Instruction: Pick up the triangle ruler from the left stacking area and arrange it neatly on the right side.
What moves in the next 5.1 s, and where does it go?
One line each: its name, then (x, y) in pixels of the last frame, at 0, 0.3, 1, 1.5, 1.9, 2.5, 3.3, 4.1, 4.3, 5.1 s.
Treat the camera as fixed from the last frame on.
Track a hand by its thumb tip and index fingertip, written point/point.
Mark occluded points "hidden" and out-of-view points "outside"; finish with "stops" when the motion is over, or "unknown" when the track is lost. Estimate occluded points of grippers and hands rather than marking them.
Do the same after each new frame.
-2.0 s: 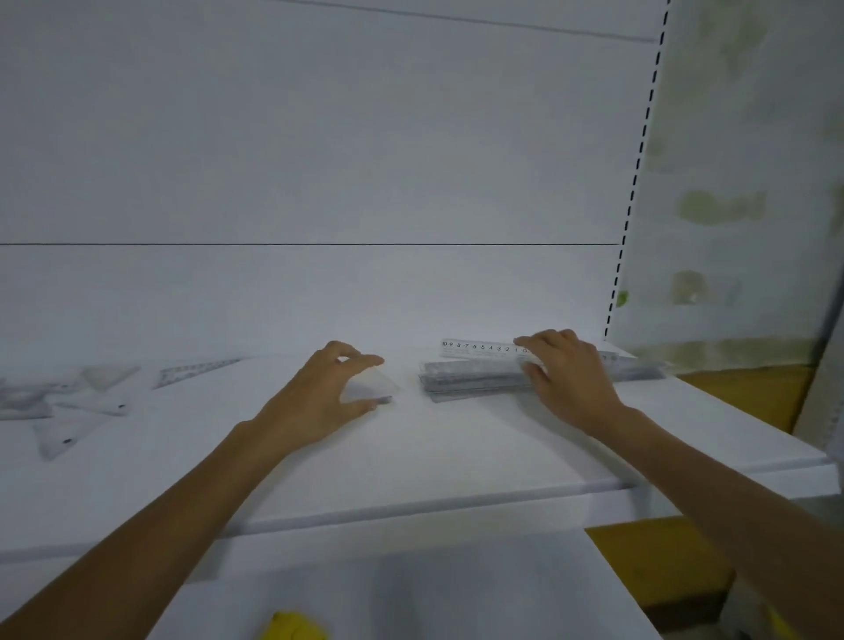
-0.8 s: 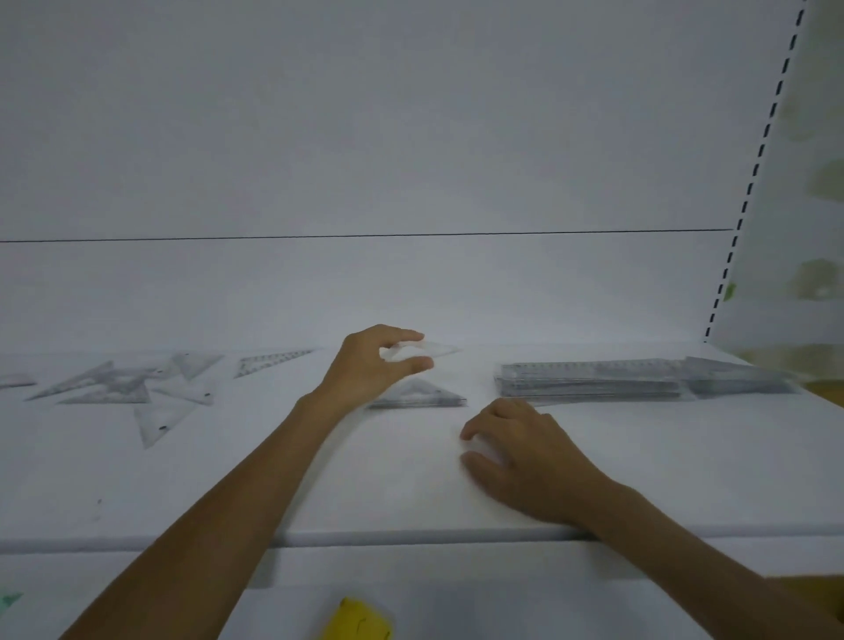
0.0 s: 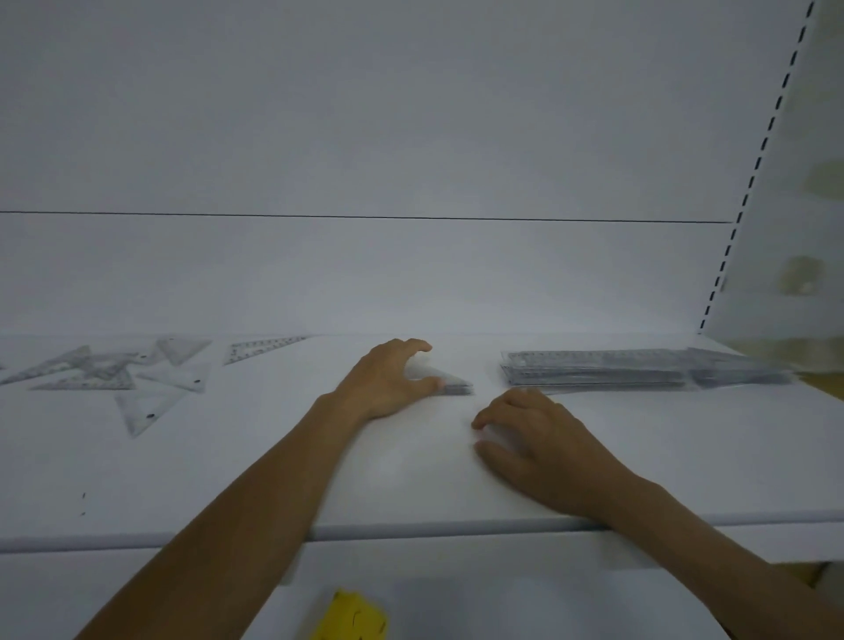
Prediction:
clear triangle ruler with dark dot: (144, 409) (144, 409) (144, 409) (129, 421) (14, 499) outside (321, 395) (315, 384) (345, 359) (435, 375)
clear triangle ruler with dark dot: (179, 377) (179, 377) (179, 377) (173, 370) (129, 410) (88, 539) (424, 347) (409, 373) (417, 377) hidden
left hand: (441, 379)/(432, 348) (425, 354)/(420, 350) (107, 403)/(123, 388) (116, 419)/(139, 401) (6, 491)/(71, 444) outside/(34, 442) (334, 426)/(323, 361) (324, 413)/(307, 359) (350, 385)/(330, 341) (438, 387)/(418, 342)
right hand: (471, 436)/(464, 416) (482, 432)/(473, 423) (255, 374)/(258, 357) (164, 378)/(177, 353) (155, 398)/(150, 407) (108, 543)/(137, 508) (442, 355)/(436, 341) (424, 364)/(418, 348) (414, 420)/(414, 413) (414, 429)/(412, 420)

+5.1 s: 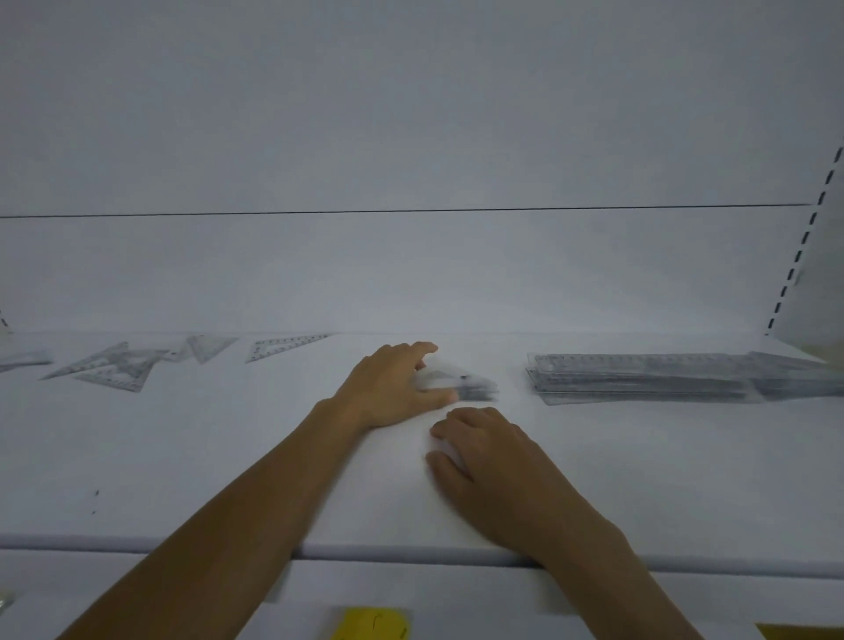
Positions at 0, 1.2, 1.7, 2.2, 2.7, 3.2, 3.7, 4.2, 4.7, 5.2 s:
clear triangle ruler with dark dot: (451, 379) (413, 381) (413, 381) (413, 381) (413, 381) (413, 381) (413, 381) (413, 381) hidden hidden
clear triangle ruler with black numbers: (119, 377) (119, 377) (117, 371) (84, 400) outside outside (149, 400) (290, 392) (309, 405) (355, 354)
clear faintly marked triangle ruler: (158, 355) (158, 355) (138, 357) (150, 366) (82, 382) (43, 403) (247, 365) (418, 326) (425, 377) (431, 381)
left hand: (457, 390)/(438, 342) (58, 385)/(74, 369) (81, 365)/(99, 355) (59, 390)/(89, 372) outside outside (118, 424)/(156, 366) (283, 413)/(290, 360) (313, 419)/(300, 371) (363, 366)/(352, 335)
right hand: (425, 437)/(425, 426) (175, 371)/(191, 356) (129, 357)/(145, 354) (140, 363)/(157, 364) (66, 378)/(78, 370) (28, 399)/(49, 391) (251, 372)/(254, 359) (431, 337)/(427, 323) (448, 377)/(451, 386) (445, 421)/(432, 405)

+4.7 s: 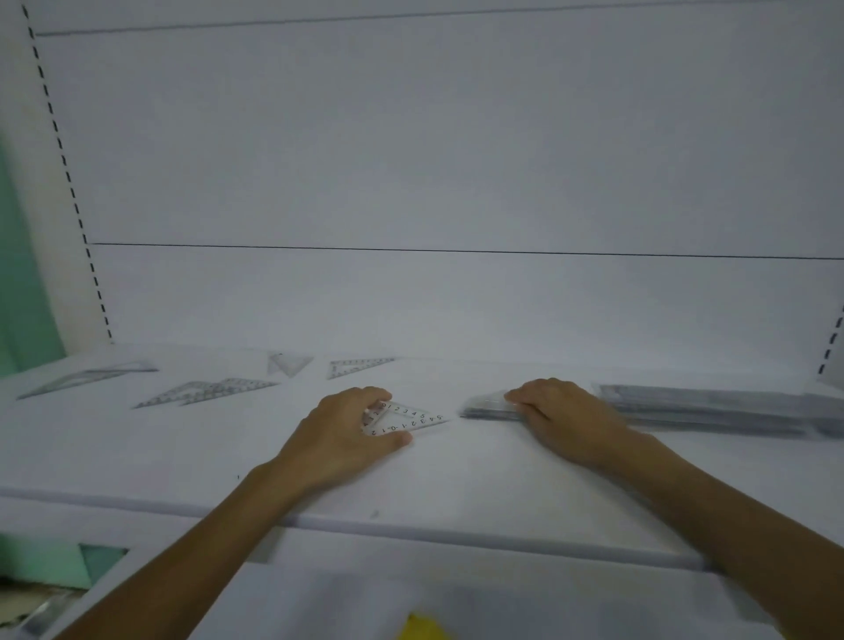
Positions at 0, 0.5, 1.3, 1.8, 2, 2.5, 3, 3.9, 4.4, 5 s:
clear triangle ruler with black numbers: (401, 418) (439, 375) (518, 401) (509, 400) (509, 400) (509, 400) (509, 400) (509, 400) (509, 400) hidden
clear triangle ruler with black numbers: (175, 393) (175, 393) (175, 393) (175, 393) (175, 393) (178, 390) (152, 423) (102, 432) (338, 418) (437, 395)
clear triangle ruler with black numbers: (228, 389) (228, 389) (228, 389) (228, 389) (228, 389) (238, 389) (210, 412) (266, 423) (486, 376) (508, 398)
left hand: (412, 429)/(394, 388) (453, 385)/(436, 358) (524, 406)/(516, 374) (476, 393)/(471, 373) (351, 395)/(352, 380) (162, 391)/(181, 363) (118, 411)/(165, 397) (71, 441)/(112, 400) (330, 440)/(338, 392) (437, 418)/(425, 380)
right hand: (522, 401)/(521, 410) (529, 438)/(512, 424) (530, 446)/(512, 430) (493, 433)/(484, 418) (429, 428)/(422, 414) (242, 386)/(247, 377) (210, 403)/(210, 410) (279, 457)/(268, 428) (512, 394)/(494, 370) (526, 400)/(498, 377)

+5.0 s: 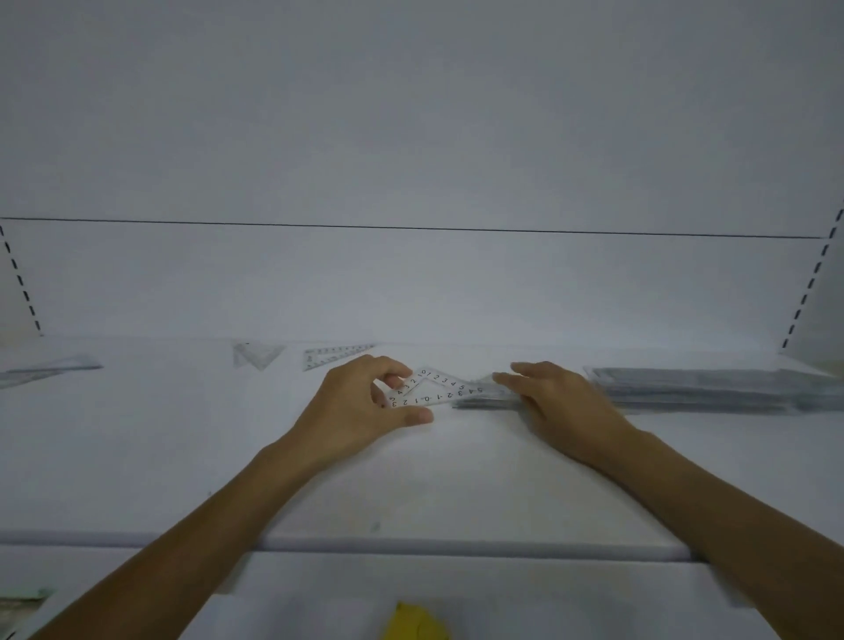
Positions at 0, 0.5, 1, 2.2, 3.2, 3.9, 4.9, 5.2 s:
clear triangle ruler with black numbers: (431, 388) (418, 393) (486, 337) (497, 388) stops
clear triangle ruler with black numbers: (501, 385) (501, 387) (502, 416) stops
clear triangle ruler with black numbers: hidden hidden hidden hidden hidden (5, 394) (10, 525) (133, 474)
clear triangle ruler with dark edge: (71, 363) (71, 363) (71, 363) (71, 363) (71, 363) (50, 364) (87, 510) (212, 465)
left hand: (433, 412)/(418, 372) (418, 414)/(404, 373) (488, 352)/(466, 328) (480, 377)/(472, 357) (15, 395)/(28, 384) outside outside/(12, 481) (56, 497)/(121, 442)
right hand: (521, 387)/(491, 363) (524, 379)/(505, 361) (524, 432)/(513, 422) (527, 431)/(517, 433) (158, 364)/(162, 354) (61, 374)/(79, 370) (40, 567)/(131, 532) (268, 472)/(246, 456)

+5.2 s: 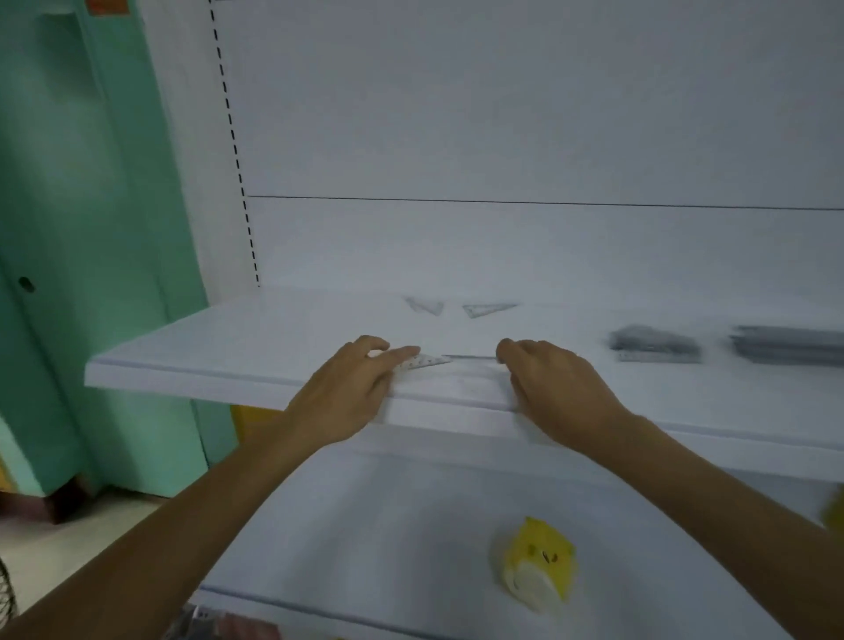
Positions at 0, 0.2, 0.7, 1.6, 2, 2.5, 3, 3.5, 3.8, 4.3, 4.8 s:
clear triangle ruler with black numbers: (415, 362) (470, 347) (582, 341) (651, 312) (658, 332) stops
clear triangle ruler with dark edge: (477, 356) (571, 326) (668, 319) (665, 331) hidden hidden hidden hidden hidden hidden hidden
clear faintly marked triangle ruler: (421, 305) (421, 305) (421, 305) (421, 305) (421, 305) (421, 305) (421, 305) (419, 304) (397, 307) (382, 332) (406, 371)
clear triangle ruler with grey markings: (430, 306) (430, 306) (430, 306) (430, 306) (430, 306) (430, 306) (430, 306) (443, 306) (428, 315) (421, 338) (485, 393)
left hand: (387, 366)/(416, 337) (457, 351)/(475, 324) (583, 354)/(590, 328) (658, 327)/(647, 305) (660, 331)/(655, 321) (632, 313)/(627, 302) (429, 307)/(428, 305) (420, 307)/(424, 306) (401, 315)/(411, 309) (391, 338)/(390, 329) (419, 413)/(417, 359)
right hand: (520, 362)/(500, 353) (607, 338)/(586, 326) (692, 323)/(674, 320) (709, 377)/(683, 374) (706, 379)/(683, 373) (689, 370)/(667, 361) (507, 327)/(501, 318) (448, 306)/(448, 298) (437, 311)/(435, 315) (449, 342)/(425, 333) (499, 413)/(488, 386)

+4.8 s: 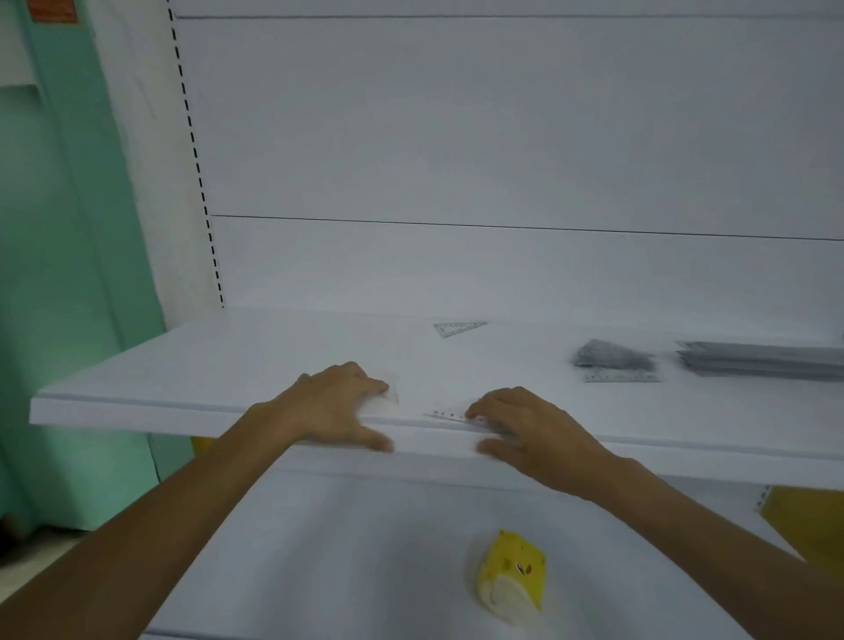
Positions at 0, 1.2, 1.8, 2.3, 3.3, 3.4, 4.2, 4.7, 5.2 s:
clear faintly marked triangle ruler: (380, 397) (579, 374) (586, 380) (623, 322) hidden hidden (606, 348) stops
clear triangle ruler with grey markings: (459, 417) (642, 351) (600, 350) (627, 349) hidden hidden hidden hidden hidden
narrow clear triangle ruler with black numbers: (456, 327) (456, 327) (456, 327) (456, 327) (456, 327) (456, 327) (445, 354) (486, 423) (790, 399)
left hand: (395, 440)/(391, 385) (571, 382)/(583, 358) (589, 386)/(585, 368) (626, 324)/(612, 315) (538, 341)/(537, 337) (493, 346)/(494, 342) (389, 367)/(391, 365) (456, 383)/(462, 379) (724, 409)/(729, 396)
right hand: (473, 437)/(462, 410) (671, 361)/(658, 337) (618, 349)/(601, 336) (670, 401)/(648, 389) (611, 369)/(595, 357) (555, 354)/(542, 339) (434, 355)/(443, 368) (482, 435)/(481, 418) (812, 397)/(801, 394)

